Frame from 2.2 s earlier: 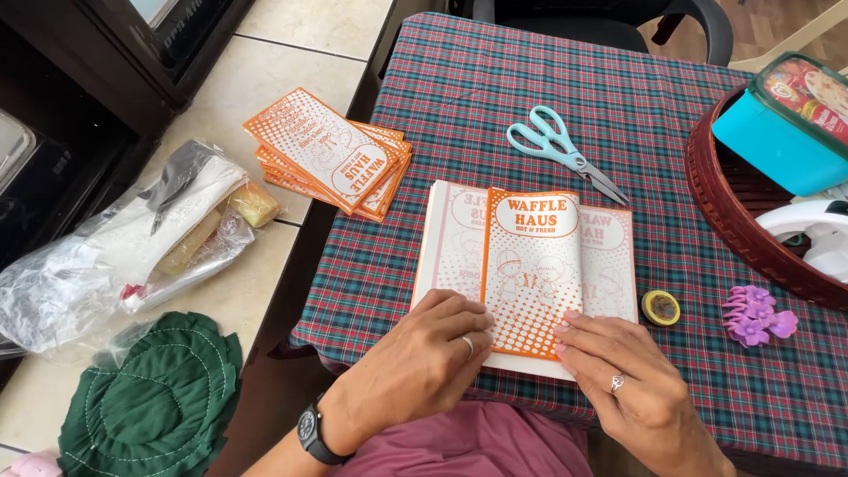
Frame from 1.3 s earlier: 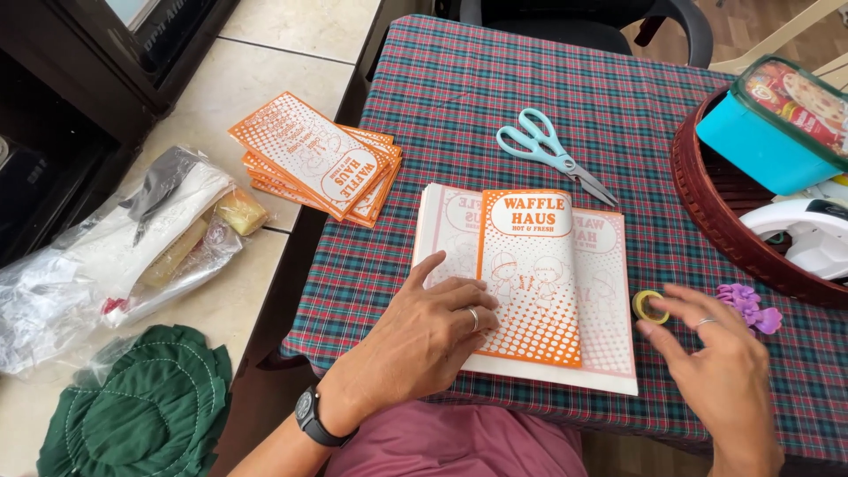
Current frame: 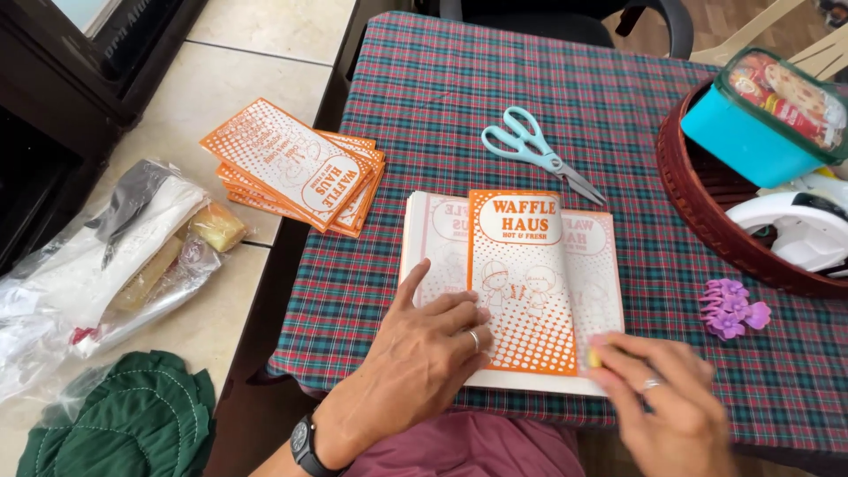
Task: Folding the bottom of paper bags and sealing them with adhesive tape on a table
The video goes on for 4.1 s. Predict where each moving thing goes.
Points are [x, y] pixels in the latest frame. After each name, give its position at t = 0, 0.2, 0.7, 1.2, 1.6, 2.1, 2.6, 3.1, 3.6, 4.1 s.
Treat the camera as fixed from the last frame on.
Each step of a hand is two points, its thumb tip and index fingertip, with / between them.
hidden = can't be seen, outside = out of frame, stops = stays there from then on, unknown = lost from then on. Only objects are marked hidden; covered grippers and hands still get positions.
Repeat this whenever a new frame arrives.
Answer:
folded orange Waffle Haus paper bag: [521, 281] [518, 277] [521, 283] [523, 283] [521, 279] [536, 281] [529, 276] [512, 226] [286, 158] [291, 161]
small yellow tape roll: [594, 358] [569, 369] [556, 217] [555, 207] [544, 347] [673, 335] [665, 340] stops
left hand: [492, 347]/[480, 348] [484, 363]/[537, 354] [484, 363]/[541, 358] [481, 351]/[499, 341] [481, 360]/[492, 317] [482, 346]/[488, 349] [454, 347]/[495, 347] [419, 267]/[445, 255] [298, 174]/[233, 165] [416, 344]/[401, 292]
right hand: [591, 366]/[595, 346] [574, 378]/[576, 355] [550, 231]/[557, 204] [551, 215]/[552, 195] [541, 372]/[538, 344] [650, 342]/[649, 330] [589, 355]/[575, 344] [756, 321]/[742, 301] [657, 340]/[654, 322] [597, 398]/[614, 338]

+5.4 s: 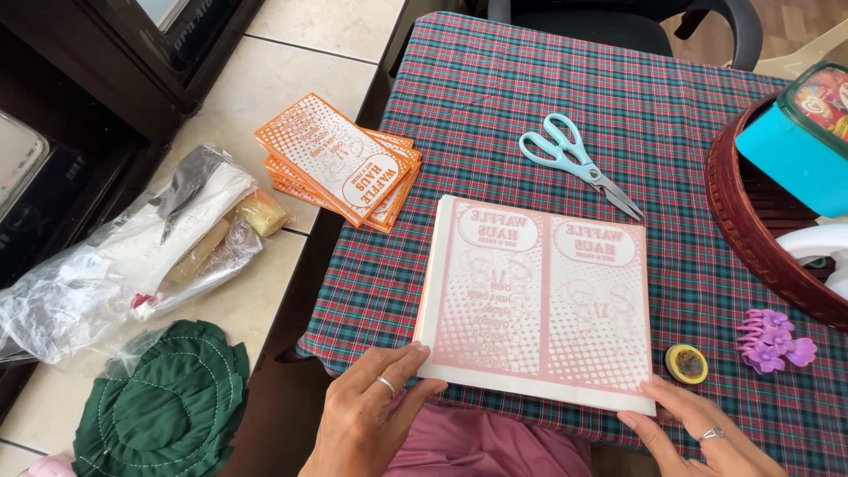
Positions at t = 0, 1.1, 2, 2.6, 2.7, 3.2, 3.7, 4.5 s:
white and pink printed paper sheet: [542, 299] [541, 295] [541, 297] [542, 298] [542, 298] [543, 296] [542, 293] [566, 295]
left hand: [443, 382]/[424, 351] [459, 390]/[436, 359] [449, 379]/[431, 359] [449, 381]/[430, 354] [451, 379]/[428, 355] [449, 369]/[431, 358] [440, 355]/[433, 345] [452, 289]/[437, 294]
right hand: [632, 410]/[646, 369] [556, 359]/[548, 308] [550, 401]/[542, 372] [554, 392]/[543, 374] [553, 391]/[544, 375] [550, 386]/[546, 374] [558, 375]/[552, 366] [651, 358]/[692, 315]

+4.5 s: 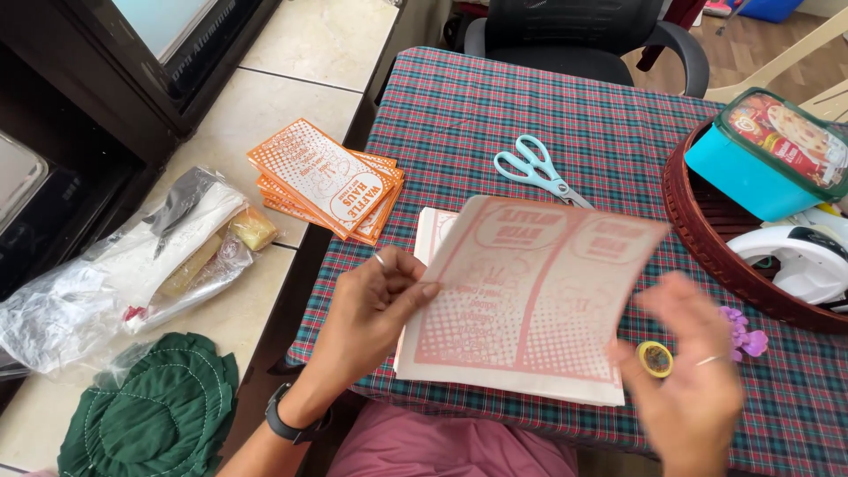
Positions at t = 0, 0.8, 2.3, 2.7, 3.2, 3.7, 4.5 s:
white and pink printed paper sheet: [539, 291] [565, 284] [540, 265] [519, 276] [522, 297] stops
left hand: [435, 286]/[421, 291] [469, 310]/[466, 280] [516, 369]/[506, 347] [480, 347]/[484, 345] [481, 363]/[482, 372] [451, 369]/[448, 364] [431, 258]/[419, 237]
right hand: [616, 343]/[648, 301] [612, 338]/[632, 326] [608, 338]/[612, 314] [626, 327]/[666, 295] [524, 372]/[522, 366] [516, 375]/[518, 368] [519, 378]/[521, 371]

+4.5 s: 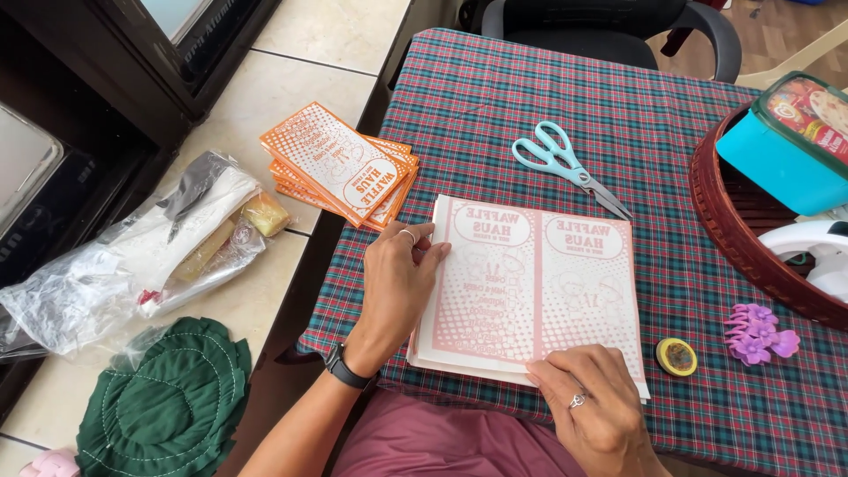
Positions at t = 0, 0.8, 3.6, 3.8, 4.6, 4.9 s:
left hand: [443, 247]/[430, 224] [441, 245]/[430, 224] [489, 371]/[478, 357] [448, 348]/[451, 345] [446, 344]/[435, 337] [446, 339]/[437, 336]

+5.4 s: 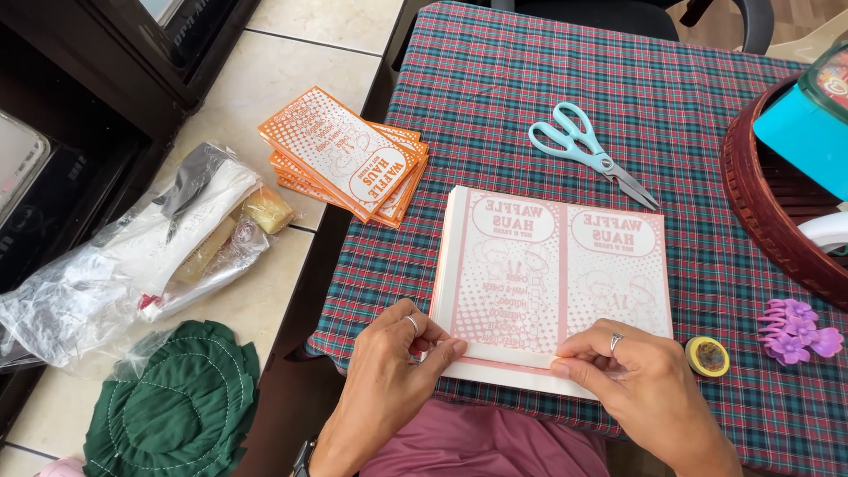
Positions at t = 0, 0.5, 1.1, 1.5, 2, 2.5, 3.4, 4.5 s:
small yellow tape roll: [708, 356] [708, 356] [708, 356] [708, 356] [708, 356] [708, 356] [708, 356] [728, 369]
left hand: [460, 343]/[441, 356] [460, 342]/[438, 358] [471, 365]/[486, 350] [481, 397]/[488, 353] [503, 396]/[550, 364] [511, 382]/[570, 360] [492, 373]/[578, 361] [492, 379]/[571, 361]
right hand: [555, 366]/[561, 366] [555, 369]/[559, 363] [555, 369]/[557, 362] [567, 369]/[576, 366] [591, 373]/[593, 369] [616, 375]/[628, 377] [659, 385]/[665, 378] [707, 377]/[722, 356]

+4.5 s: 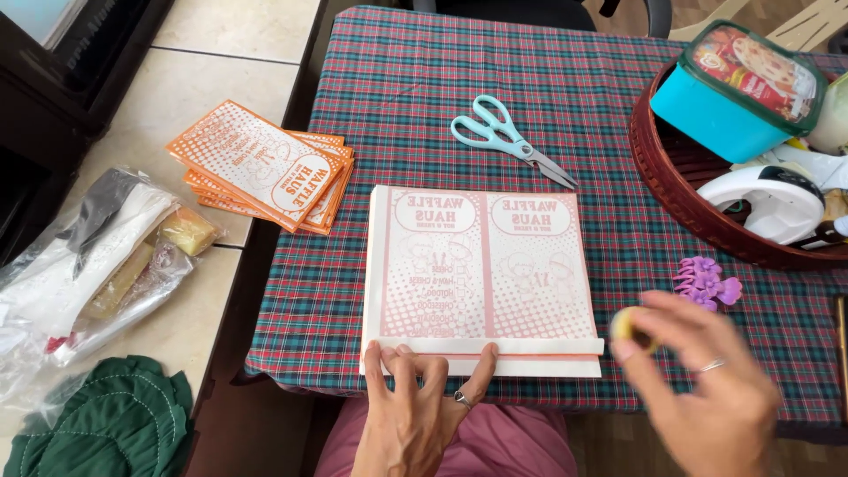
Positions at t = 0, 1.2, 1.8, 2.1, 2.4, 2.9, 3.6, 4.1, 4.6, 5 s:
small yellow tape roll: [633, 330] [594, 356] [521, 361] [574, 355] [548, 357] [489, 356] [427, 348] [444, 350] [427, 354] [436, 354]
left hand: [425, 372]/[493, 343] [429, 375]/[490, 343] [437, 380]/[490, 344] [438, 381]/[491, 345] [422, 384]/[463, 353] [437, 391]/[451, 350] [463, 395]/[445, 354] [448, 381]/[446, 362] [422, 380]/[418, 368] [421, 376]/[426, 362]
right hand: [615, 340]/[624, 318] [577, 367]/[580, 345] [527, 371]/[527, 349] [561, 365]/[562, 343] [535, 373]/[535, 343] [471, 379]/[481, 333] [440, 369]/[453, 339] [475, 369]/[472, 356] stops

